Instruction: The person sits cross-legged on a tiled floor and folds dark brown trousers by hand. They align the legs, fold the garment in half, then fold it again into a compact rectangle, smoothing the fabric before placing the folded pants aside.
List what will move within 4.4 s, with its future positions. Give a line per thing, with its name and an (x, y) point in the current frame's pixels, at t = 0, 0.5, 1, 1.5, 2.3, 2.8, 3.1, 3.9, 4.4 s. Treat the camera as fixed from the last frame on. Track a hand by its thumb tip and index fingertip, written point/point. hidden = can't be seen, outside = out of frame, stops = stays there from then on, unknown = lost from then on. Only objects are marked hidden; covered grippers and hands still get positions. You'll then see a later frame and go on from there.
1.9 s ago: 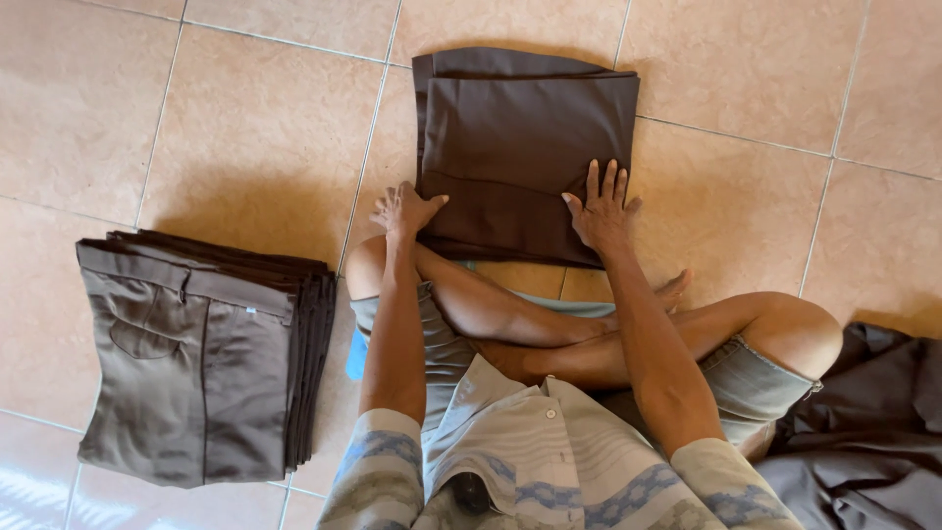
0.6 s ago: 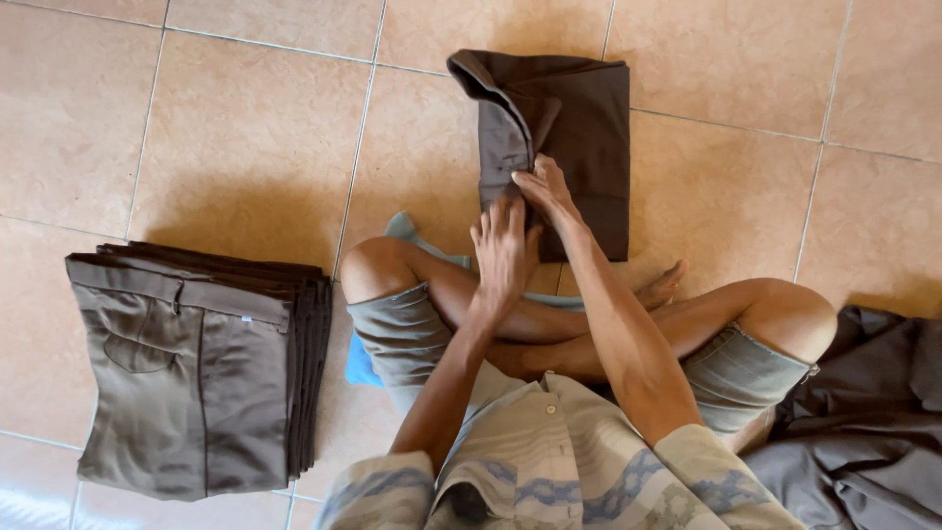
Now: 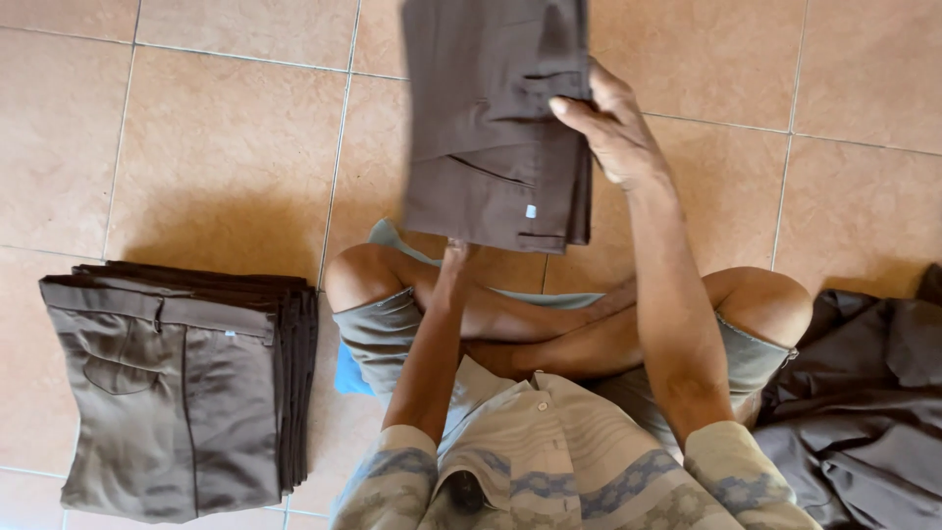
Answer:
dark brown trousers: (496, 118) (488, 152) (497, 141) (510, 139) (517, 142) (520, 147) (493, 144) (482, 140) (484, 146)
left hand: (492, 217)/(480, 213) (489, 279)/(490, 264) (484, 247)/(460, 205) (472, 234)/(444, 222) (415, 163)/(395, 137) (474, 230)/(432, 207) (415, 207)/(396, 173) (463, 195)/(409, 170) (459, 192)/(406, 167)
right hand: (549, 102)/(544, 55) (569, 196)/(594, 198) (597, 167)/(610, 170) (560, 197)/(579, 157) (527, 288)/(490, 259) (516, 265)/(502, 242) (538, 241)/(537, 234) (524, 178)/(546, 144) (564, 178)/(598, 164)

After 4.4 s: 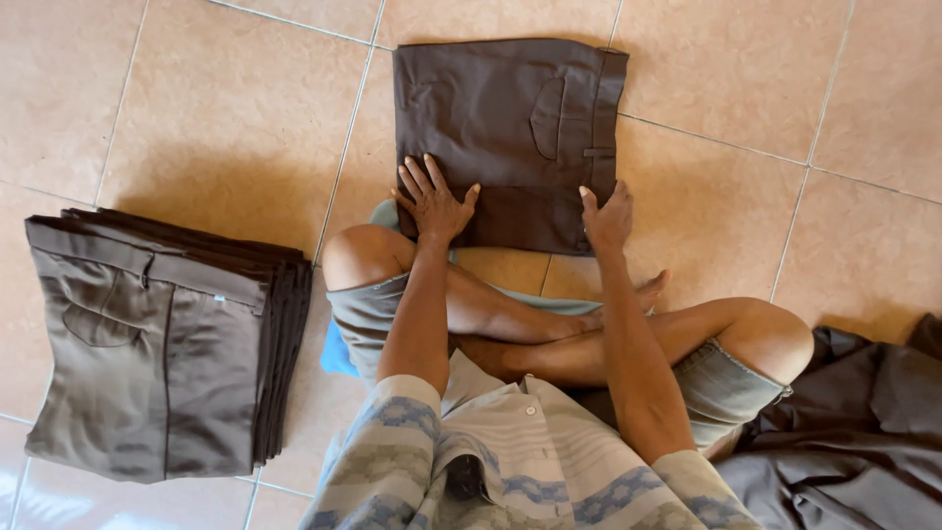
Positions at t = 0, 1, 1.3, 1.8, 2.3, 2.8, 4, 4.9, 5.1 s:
dark brown trousers: (508, 144) (506, 155) (505, 153) (534, 164) (536, 159) (536, 162) (535, 154) (36, 382) (117, 374)
left hand: (477, 188)/(426, 156) (462, 175)/(412, 151) (461, 173)/(413, 151) (497, 189)/(456, 145) (509, 204)/(473, 150) (486, 192)/(454, 152) (445, 175)/(422, 154) outside (107, 490)/(109, 496)
right hand: (584, 189)/(620, 179) (587, 186)/(604, 192) (581, 186)/(598, 184) (583, 192)/(641, 165) (556, 191)/(596, 154) (598, 182)/(645, 161) (613, 145)/(623, 133) outside (91, 307)/(74, 265)

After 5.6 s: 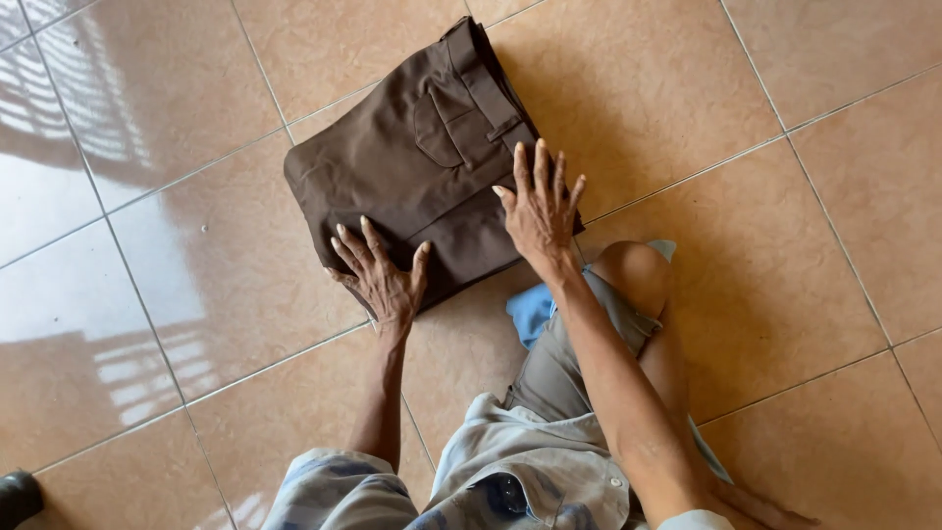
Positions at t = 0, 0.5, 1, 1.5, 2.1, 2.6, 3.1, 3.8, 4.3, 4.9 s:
dark brown trousers: (419, 174) (411, 168) (461, 217) (461, 217) hidden hidden hidden hidden hidden hidden
left hand: (426, 244)/(364, 221) (430, 244)/(368, 224) (570, 259)/(521, 209) (826, 423)/(831, 344) outside outside outside outside outside outside
right hand: (499, 186)/(519, 146) (500, 182)/(524, 140) (672, 245)/(728, 217) outside outside outside outside outside outside outside

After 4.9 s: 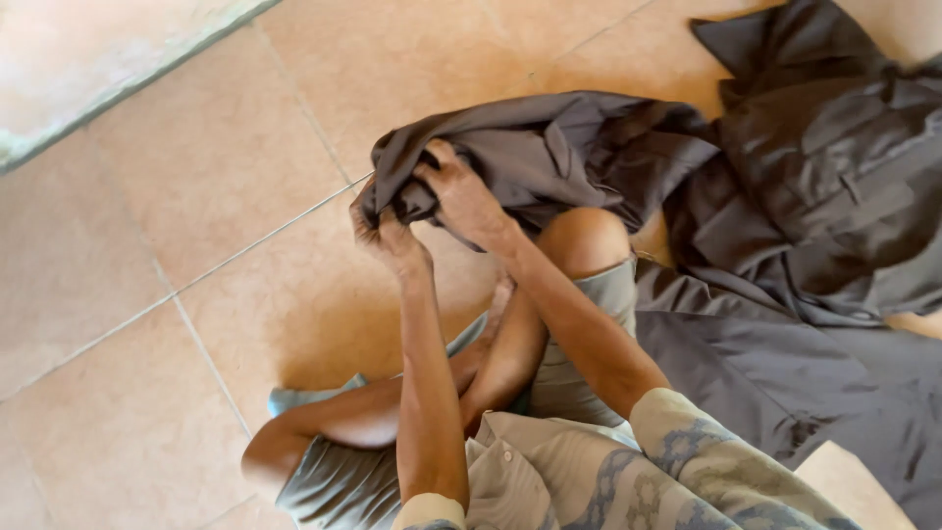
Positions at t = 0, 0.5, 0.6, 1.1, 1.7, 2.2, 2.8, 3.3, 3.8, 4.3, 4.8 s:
dark brown trousers: (552, 155) (423, 206) (412, 214) (382, 218) (352, 219) (332, 233) (313, 259) (267, 276) (218, 324) (294, 307) (317, 318)
left hand: (387, 196)/(372, 178) (329, 321)/(313, 329) (334, 322)/(321, 325) (387, 303)/(340, 304) (373, 305)/(351, 308) (372, 305)/(355, 310) (314, 340)/(301, 343) (227, 326)/(196, 346) (371, 294)/(345, 282) (381, 289)/(341, 260) (384, 305)/(383, 304)
right hand: (430, 197)/(409, 168) (414, 255)/(406, 212) (462, 249)/(491, 181) (474, 231)/(498, 169) (406, 213)/(399, 185) (478, 228)/(480, 211) (415, 282)/(429, 211) (396, 302)/(398, 293) (382, 328)/(377, 326) (424, 329)/(393, 305) (425, 272)/(442, 231)

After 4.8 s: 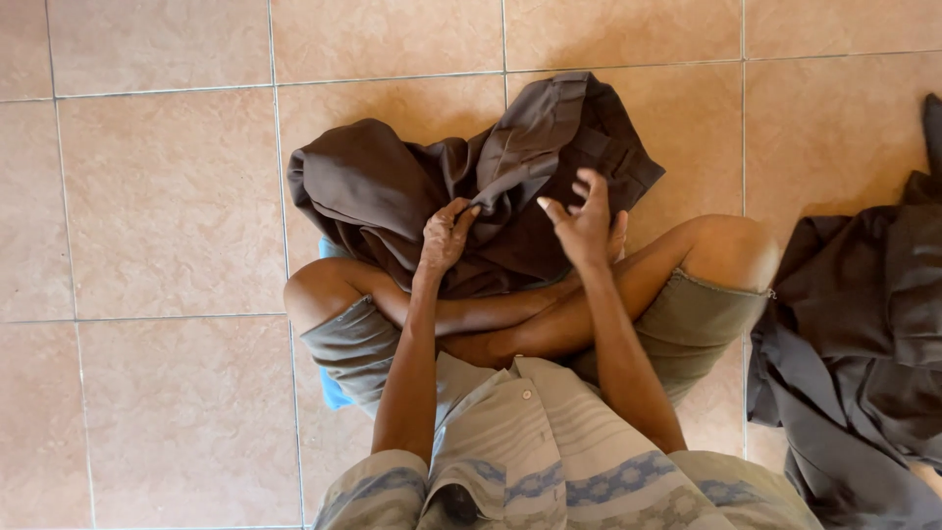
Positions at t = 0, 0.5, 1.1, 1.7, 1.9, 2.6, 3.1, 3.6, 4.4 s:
dark brown trousers: (471, 188) (472, 185) (468, 184) (461, 187) (473, 195) (460, 187) (458, 182) (494, 175) (450, 167)
left hand: (481, 212)/(477, 211) (480, 213)/(459, 177) (556, 232)/(561, 205) (522, 197)/(524, 192) (393, 151)/(404, 158) (350, 187)/(364, 197) (552, 125)/(548, 116) (507, 122)/(508, 118) (426, 132)/(410, 132)
right hand: (542, 202)/(582, 172) (547, 227)/(541, 205) (568, 229)/(560, 237) (549, 192)/(537, 172) (575, 163)/(584, 142) (608, 146)/(613, 137) (584, 120)/(589, 119) (600, 193)/(602, 171) (490, 252)/(483, 232)

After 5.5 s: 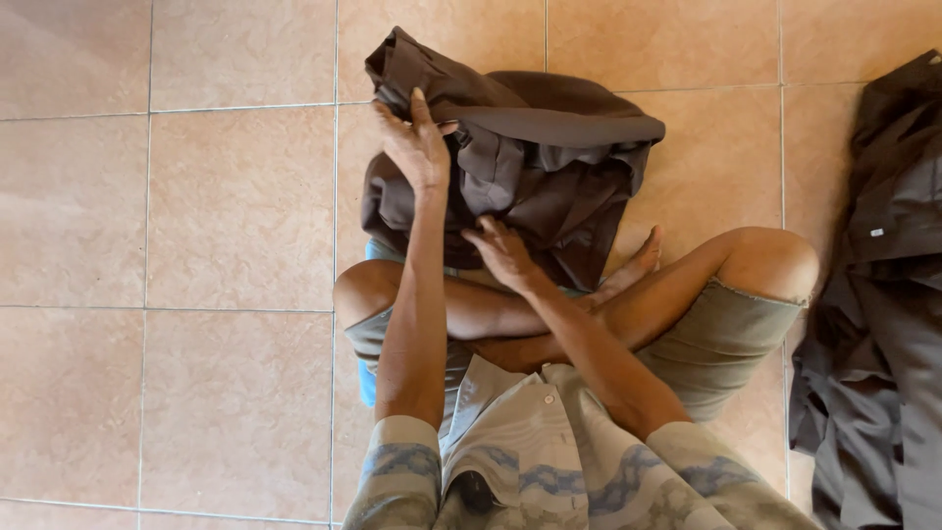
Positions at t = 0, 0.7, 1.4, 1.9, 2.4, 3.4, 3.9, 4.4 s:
dark brown trousers: (515, 162) (589, 133) (588, 139) (587, 138) (584, 144) (564, 143) stops
left hand: (415, 92)/(402, 92) (351, 186)/(323, 201) (361, 203)/(347, 205) (360, 200)/(351, 202) (347, 199)/(342, 205) (325, 193)/(342, 200) (362, 184)/(383, 174) (350, 183)/(389, 169)
right hand: (472, 245)/(466, 227) (569, 226)/(567, 186) (636, 122)/(639, 121) (616, 116)/(620, 89) (615, 216)/(619, 181) (608, 214)/(604, 212) (438, 224)/(427, 178) (538, 148)/(535, 151)

